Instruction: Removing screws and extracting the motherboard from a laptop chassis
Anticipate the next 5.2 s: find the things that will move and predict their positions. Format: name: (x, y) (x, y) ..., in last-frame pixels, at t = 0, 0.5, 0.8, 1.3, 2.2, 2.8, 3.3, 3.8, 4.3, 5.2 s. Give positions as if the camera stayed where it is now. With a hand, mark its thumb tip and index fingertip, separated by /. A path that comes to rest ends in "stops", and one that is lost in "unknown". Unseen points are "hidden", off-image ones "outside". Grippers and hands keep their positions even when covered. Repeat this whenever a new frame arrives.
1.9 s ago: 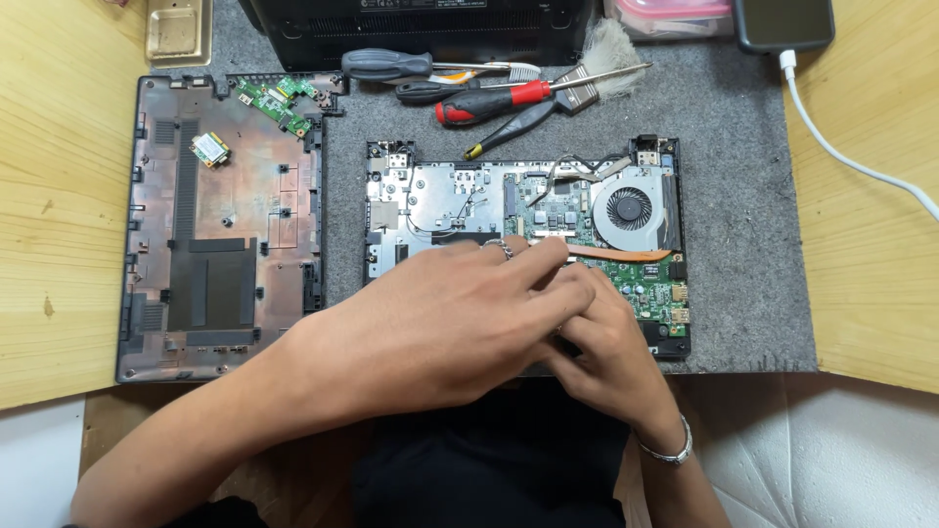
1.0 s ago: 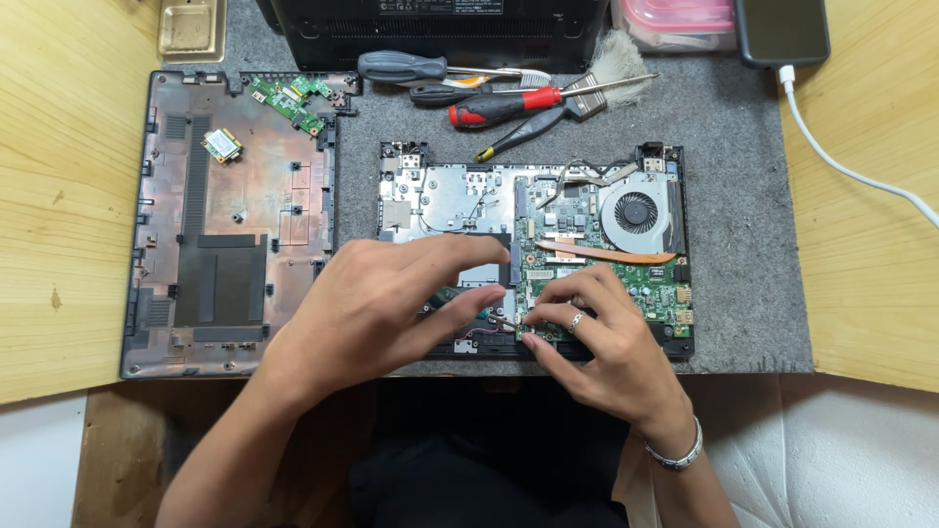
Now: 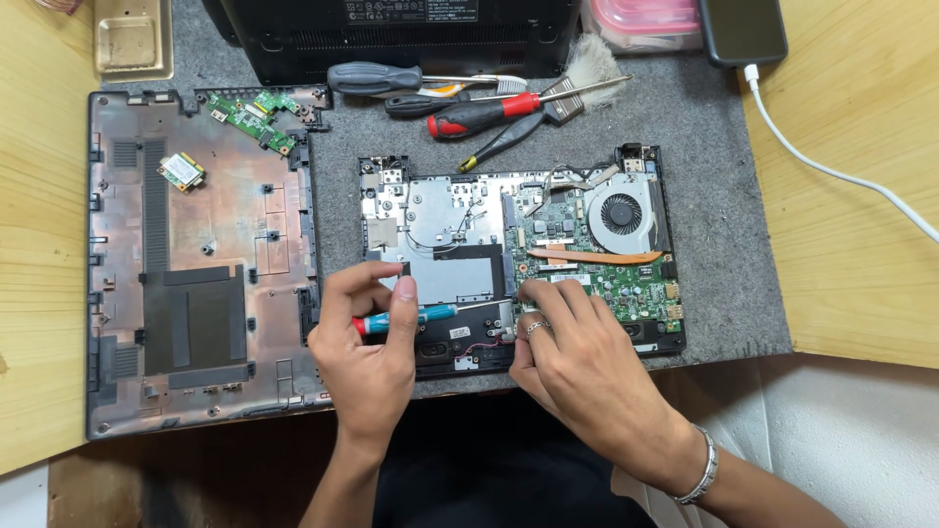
small teal screwdriver with red cap: (423, 314) (424, 306) (423, 309) (426, 312) (424, 314) (427, 315) (430, 314) (429, 316) (431, 291) hidden
left hand: (408, 284)/(395, 274) (392, 281)/(369, 270) (394, 281)/(370, 270) (392, 282)/(370, 274) (393, 282)/(371, 277) (395, 284)/(373, 278) (398, 283)/(377, 276) (399, 288)/(380, 280) (406, 283)/(405, 281) (540, 350)/(554, 352)
right hand: (528, 334)/(533, 330) (525, 335)/(537, 342) (523, 333)/(529, 330) (724, 238)/(722, 242) (745, 230)/(737, 230) (727, 230)/(719, 211) (757, 221)/(741, 189) (767, 207)/(759, 158) (615, 297)/(606, 280) (600, 340)/(590, 311)

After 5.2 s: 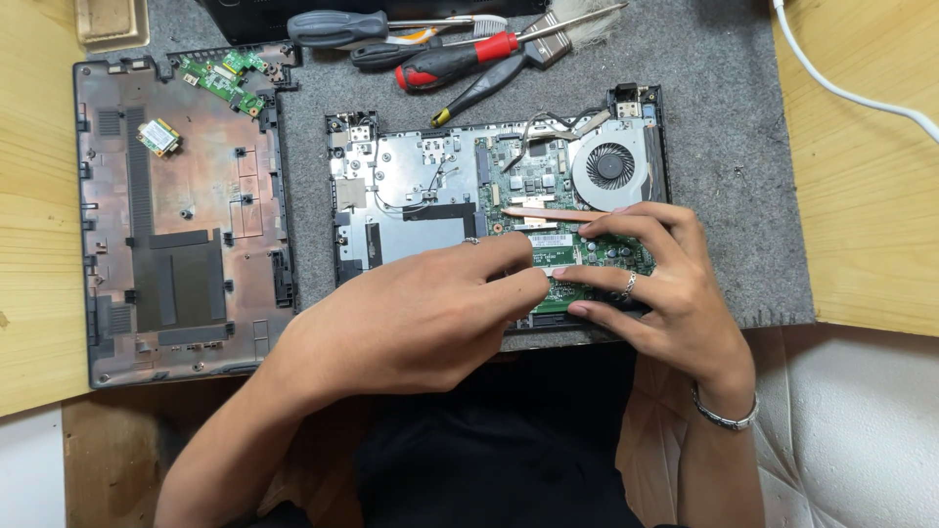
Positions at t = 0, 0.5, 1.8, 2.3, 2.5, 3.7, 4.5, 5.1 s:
large red and black screwdriver: (490, 50) (490, 50) (490, 50) (490, 50) (490, 50) (490, 50) (490, 50) (512, 271)
left hand: (489, 312)/(498, 314) (493, 317)/(520, 316) (523, 322)/(544, 326) (503, 316)/(550, 322) (528, 331)/(559, 331) (526, 278)/(547, 242) (441, 76)/(457, 43) (544, 298)/(558, 218)
right hand: (570, 304)/(559, 273) (573, 304)/(561, 273) (575, 306)/(563, 274) (577, 300)/(566, 272) (582, 301)/(570, 272) (556, 283)/(555, 275) (591, 281)/(576, 274) (549, 312)/(536, 277)

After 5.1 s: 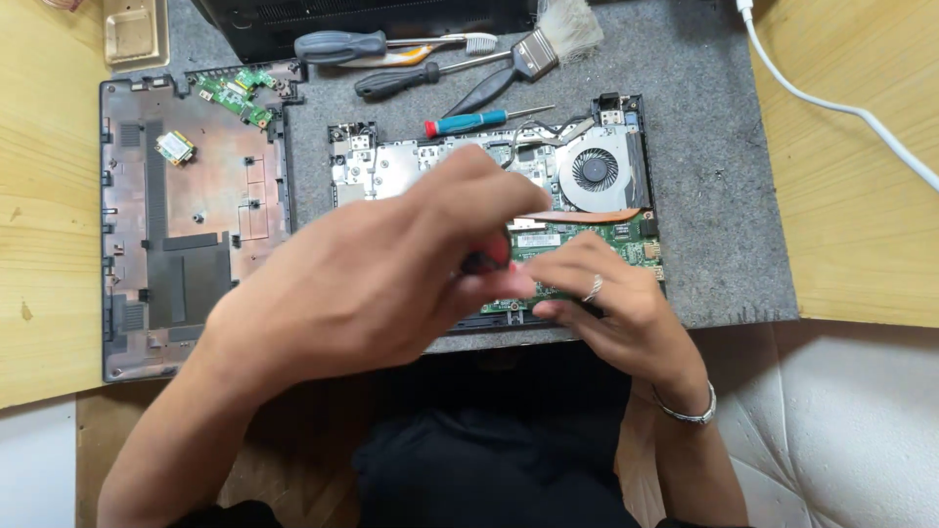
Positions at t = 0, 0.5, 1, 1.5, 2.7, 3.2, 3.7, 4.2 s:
large red and black screwdriver: (491, 258) (518, 271) (526, 268) (535, 265) (519, 301) (545, 280) (525, 275) (527, 256)
left hand: (519, 281)/(528, 206) (531, 290)/(582, 218) (531, 296)/(599, 268) (554, 251)/(589, 248) (560, 351)/(558, 270) (526, 310)/(564, 213) (523, 318)/(543, 259) (550, 309)/(521, 269)
right hand: (535, 307)/(523, 273) (536, 296)/(532, 296) (536, 308)/(544, 298) (538, 308)/(580, 316) (539, 337)/(527, 298) (545, 298)/(543, 294) (535, 311)/(523, 299) (533, 315)/(514, 288)

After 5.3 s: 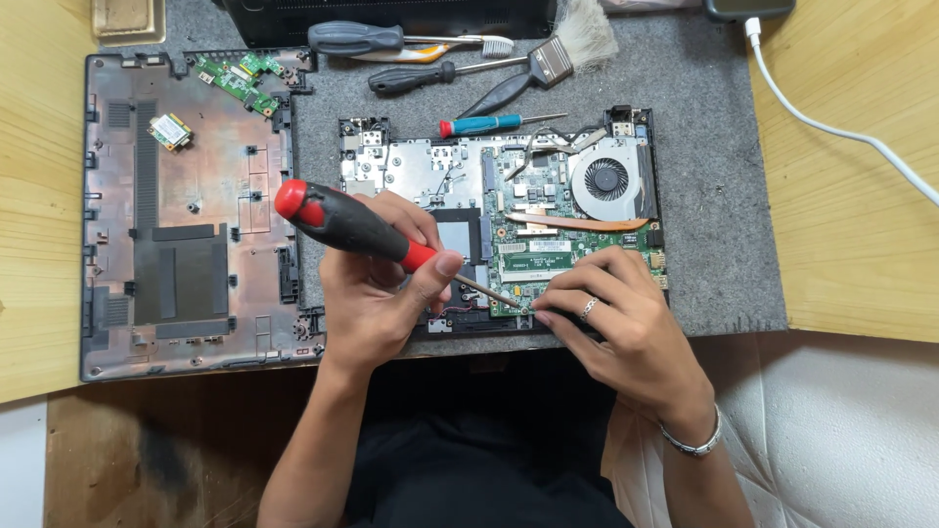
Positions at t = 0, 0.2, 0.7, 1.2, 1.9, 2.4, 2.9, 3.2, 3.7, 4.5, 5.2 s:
large red and black screwdriver: (396, 246) (435, 254) (469, 254) (478, 255) (586, 256) (537, 268) (493, 236) (463, 239) (381, 236) (484, 222) (585, 227)
left hand: (456, 257)/(418, 242) (496, 272)/(457, 256) (537, 284)/(490, 278) (547, 289)/(500, 276) (567, 308)/(568, 271) (565, 325)/(554, 243) (540, 299)/(521, 266) (525, 291)/(505, 276) (437, 254)/(427, 239) (540, 256)/(454, 130) (617, 282)/(590, 147)
right hand: (536, 313)/(538, 303) (544, 307)/(539, 296) (547, 305)/(539, 294) (545, 307)/(541, 292) (548, 310)/(540, 297) (550, 313)/(540, 294) (531, 331)/(528, 289) (542, 306)/(545, 293) (728, 201)/(727, 196) (741, 215)/(731, 196) (619, 300)/(609, 272)

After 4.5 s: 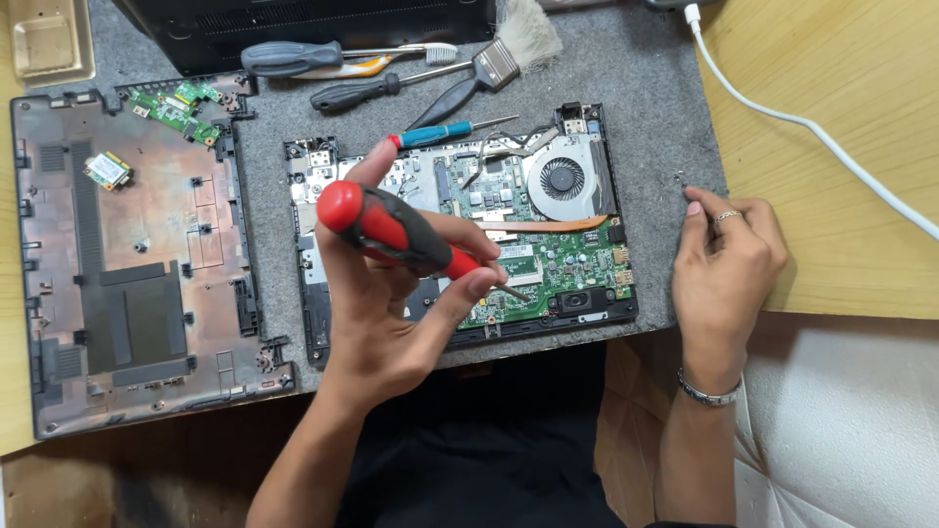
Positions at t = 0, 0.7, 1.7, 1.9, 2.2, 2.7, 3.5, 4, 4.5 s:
large red and black screwdriver: (425, 248) (531, 243) (634, 302) (623, 310) (632, 271) (614, 294) (608, 278) (623, 267) (608, 279)
left hand: (489, 276)/(382, 158) (572, 294)/(524, 163) (614, 309)/(649, 256) (634, 318)/(627, 260) (598, 304)/(611, 195) (611, 336)/(611, 273) (607, 336)/(594, 282) (578, 319)/(615, 272) (593, 332)/(586, 281)
right hand: (701, 206)/(690, 188) (582, 306)/(569, 280) (571, 329)/(582, 328) (589, 332)/(586, 307) (571, 322)/(538, 291) (573, 328)/(563, 310) (575, 330)/(564, 303) (574, 313)/(559, 289) (577, 323)/(560, 305)

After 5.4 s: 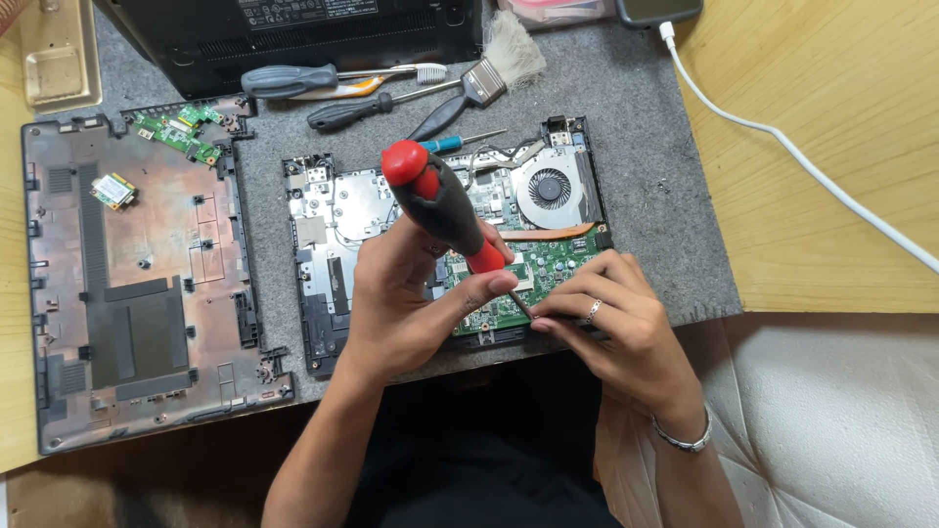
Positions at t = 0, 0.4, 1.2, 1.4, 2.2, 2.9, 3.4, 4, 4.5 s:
large red and black screwdriver: (458, 223) (395, 241) (395, 244) (412, 243) (684, 219) (695, 233) (465, 242) (415, 328) (416, 322)
left hand: (513, 285)/(486, 248) (455, 281)/(428, 250) (455, 277)/(427, 249) (469, 276)/(443, 246) (657, 276)/(671, 247) (681, 287)/(681, 257) (511, 262)/(511, 258) (443, 325)/(439, 304) (443, 322)/(439, 301)
right hand: (532, 324)/(535, 311) (661, 205)/(665, 205) (690, 216)/(672, 187) (689, 219)/(671, 188) (623, 295)/(634, 281) (638, 291)/(634, 273) (646, 285)/(631, 276) (631, 282)/(622, 267) (629, 275)/(613, 264)

